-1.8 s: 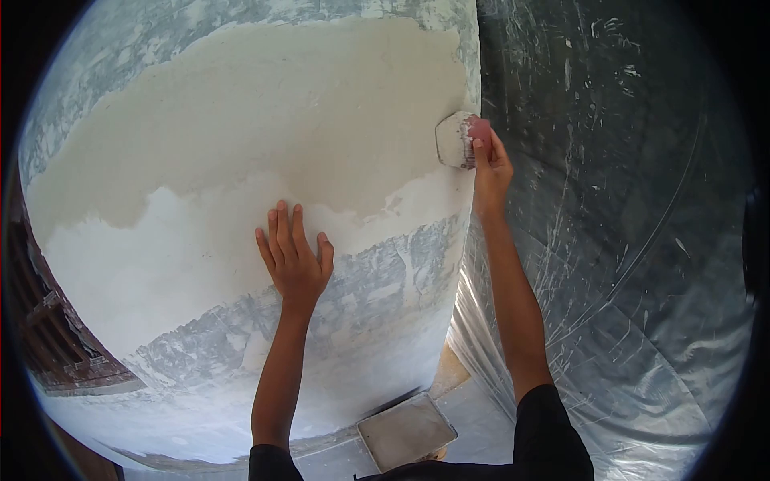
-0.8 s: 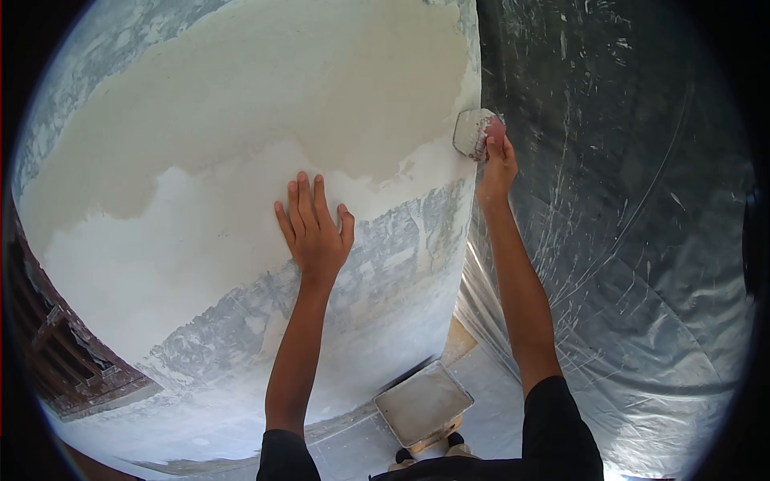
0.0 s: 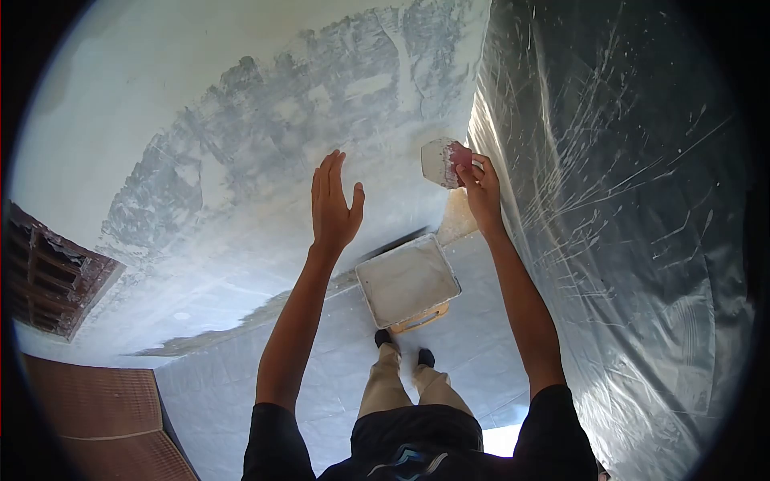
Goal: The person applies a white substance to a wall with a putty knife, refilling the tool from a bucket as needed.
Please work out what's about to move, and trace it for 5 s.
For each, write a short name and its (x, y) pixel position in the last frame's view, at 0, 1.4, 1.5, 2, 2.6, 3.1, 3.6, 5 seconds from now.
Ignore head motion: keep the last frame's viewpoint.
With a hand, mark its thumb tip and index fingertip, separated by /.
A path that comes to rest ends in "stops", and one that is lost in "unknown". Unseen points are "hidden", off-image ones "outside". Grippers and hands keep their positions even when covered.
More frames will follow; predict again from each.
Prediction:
putty knife with red handle: (446, 162) (443, 290) (443, 289) (437, 290) (446, 291) (436, 247) (466, 90) outside
left hand: (356, 186)/(343, 155) (377, 320)/(368, 310) (377, 321)/(368, 311) (375, 322)/(366, 312) (371, 321)/(361, 310) (369, 266)/(361, 251) (333, 144)/(326, 114) (267, 22)/outside
right hand: (459, 168)/(463, 157) (452, 286)/(444, 284) (451, 285)/(443, 284) (443, 287)/(436, 285) (444, 281)/(442, 281) (445, 239)/(440, 239) (487, 102)/(484, 84) outside

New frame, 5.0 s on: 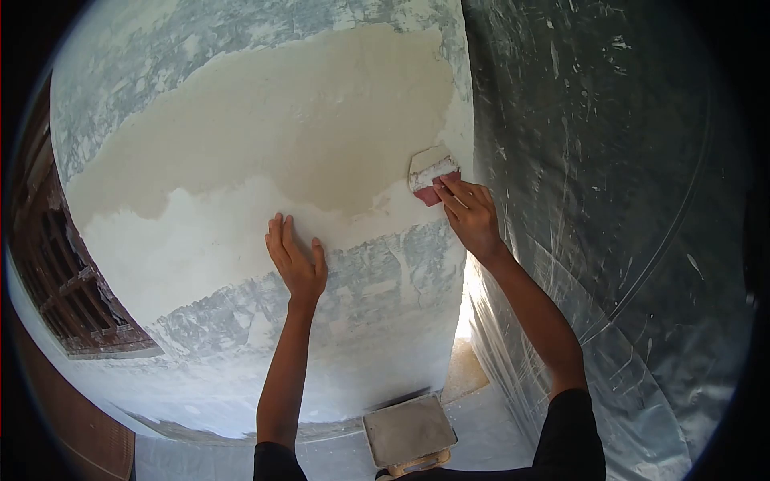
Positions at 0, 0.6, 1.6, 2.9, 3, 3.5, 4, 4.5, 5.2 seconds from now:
putty knife with red handle: (433, 174) (426, 182) (458, 165) (470, 136) (472, 135) (465, 131) (444, 156) (464, 155) (460, 165)
right hand: (449, 201)/(439, 186) (440, 207)/(430, 194) (467, 169)/(476, 155) (471, 138)/(484, 122) (480, 135)/(493, 120) (472, 132)/(484, 116) (460, 151)/(471, 133) (470, 156)/(484, 141) (470, 164)/(479, 148)

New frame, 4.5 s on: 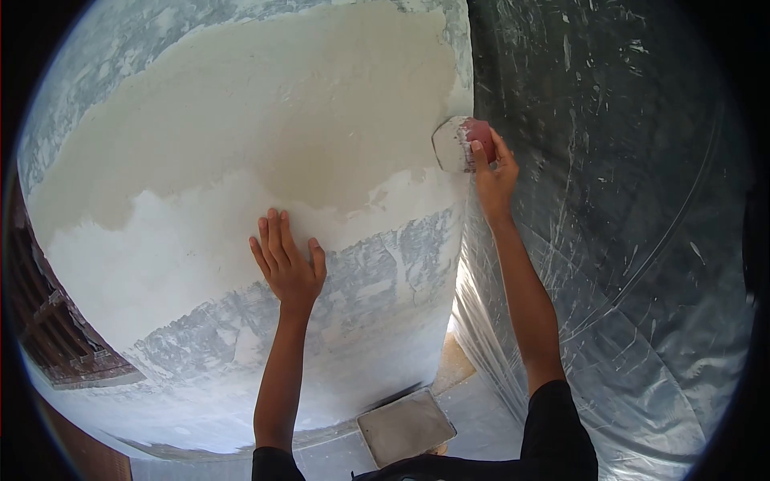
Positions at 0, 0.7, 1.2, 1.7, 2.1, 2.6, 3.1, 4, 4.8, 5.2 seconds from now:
putty knife with red handle: (463, 144) (459, 155) (465, 133) (444, 135) (441, 140) (477, 132) (465, 134) (440, 160) (461, 141) (466, 141)
right hand: (471, 145)/(483, 130) (471, 153)/(479, 138) (468, 135)/(478, 118) (463, 130)/(473, 114) (462, 134)/(472, 120) (483, 132)/(491, 120) (476, 136)/(485, 121) (455, 161)/(464, 146) (466, 145)/(474, 130) (468, 144)/(478, 130)

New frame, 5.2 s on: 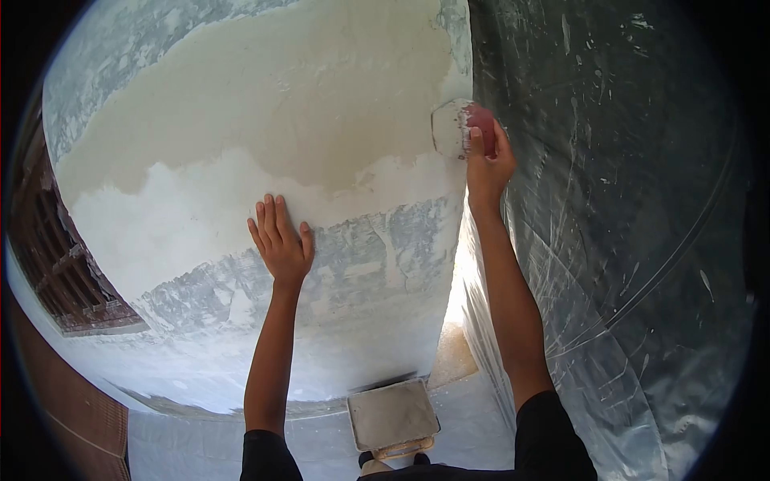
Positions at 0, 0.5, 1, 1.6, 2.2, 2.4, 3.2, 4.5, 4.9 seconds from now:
putty knife with red handle: (463, 129) (472, 138) (428, 150) (483, 182) (427, 323) (413, 368) (415, 423) (411, 428) (421, 429)
right hand: (463, 132)/(477, 118) (480, 141)/(490, 130) (452, 146)/(467, 131) (487, 185)/(497, 179) (439, 324)/(443, 314) (424, 367)/(426, 360) (423, 423)/(418, 419) (416, 422)/(409, 422) (422, 420)/(419, 420)

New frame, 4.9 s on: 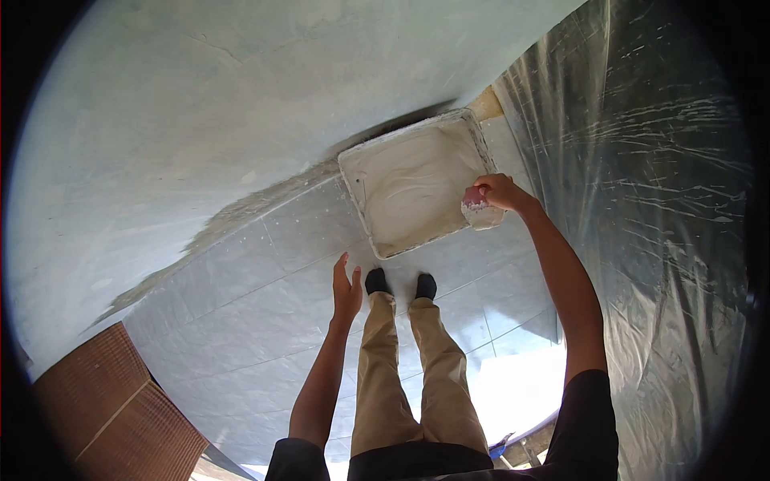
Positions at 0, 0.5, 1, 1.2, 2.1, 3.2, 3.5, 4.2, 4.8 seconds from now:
putty knife with red handle: (480, 207) (512, 167) hidden hidden hidden hidden hidden hidden hidden
left hand: (356, 269)/(345, 253) (357, 233)/(348, 206) unknown
right hand: (482, 191)/(474, 189) (526, 164)/(498, 153) unknown

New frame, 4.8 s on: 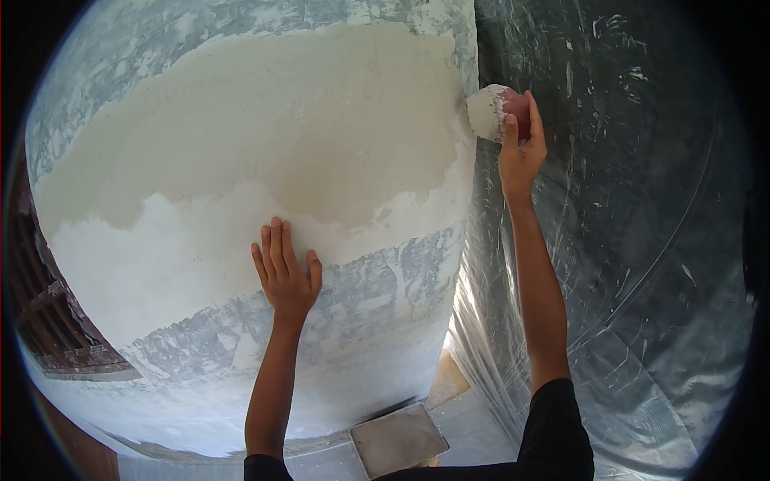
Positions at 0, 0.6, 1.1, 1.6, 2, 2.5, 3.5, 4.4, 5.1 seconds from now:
putty knife with red handle: (498, 114) (497, 128) (493, 150) (484, 164) (480, 167) (479, 162) (454, 175) (460, 180) (445, 177)
right hand: (506, 116)/(523, 94) (503, 133)/(520, 112) (496, 153)/(511, 133) (494, 161)/(505, 145) (488, 168)/(500, 149) (482, 162)/(495, 144) (461, 176)/(472, 151) (480, 180)/(493, 162) (456, 178)/(470, 153)

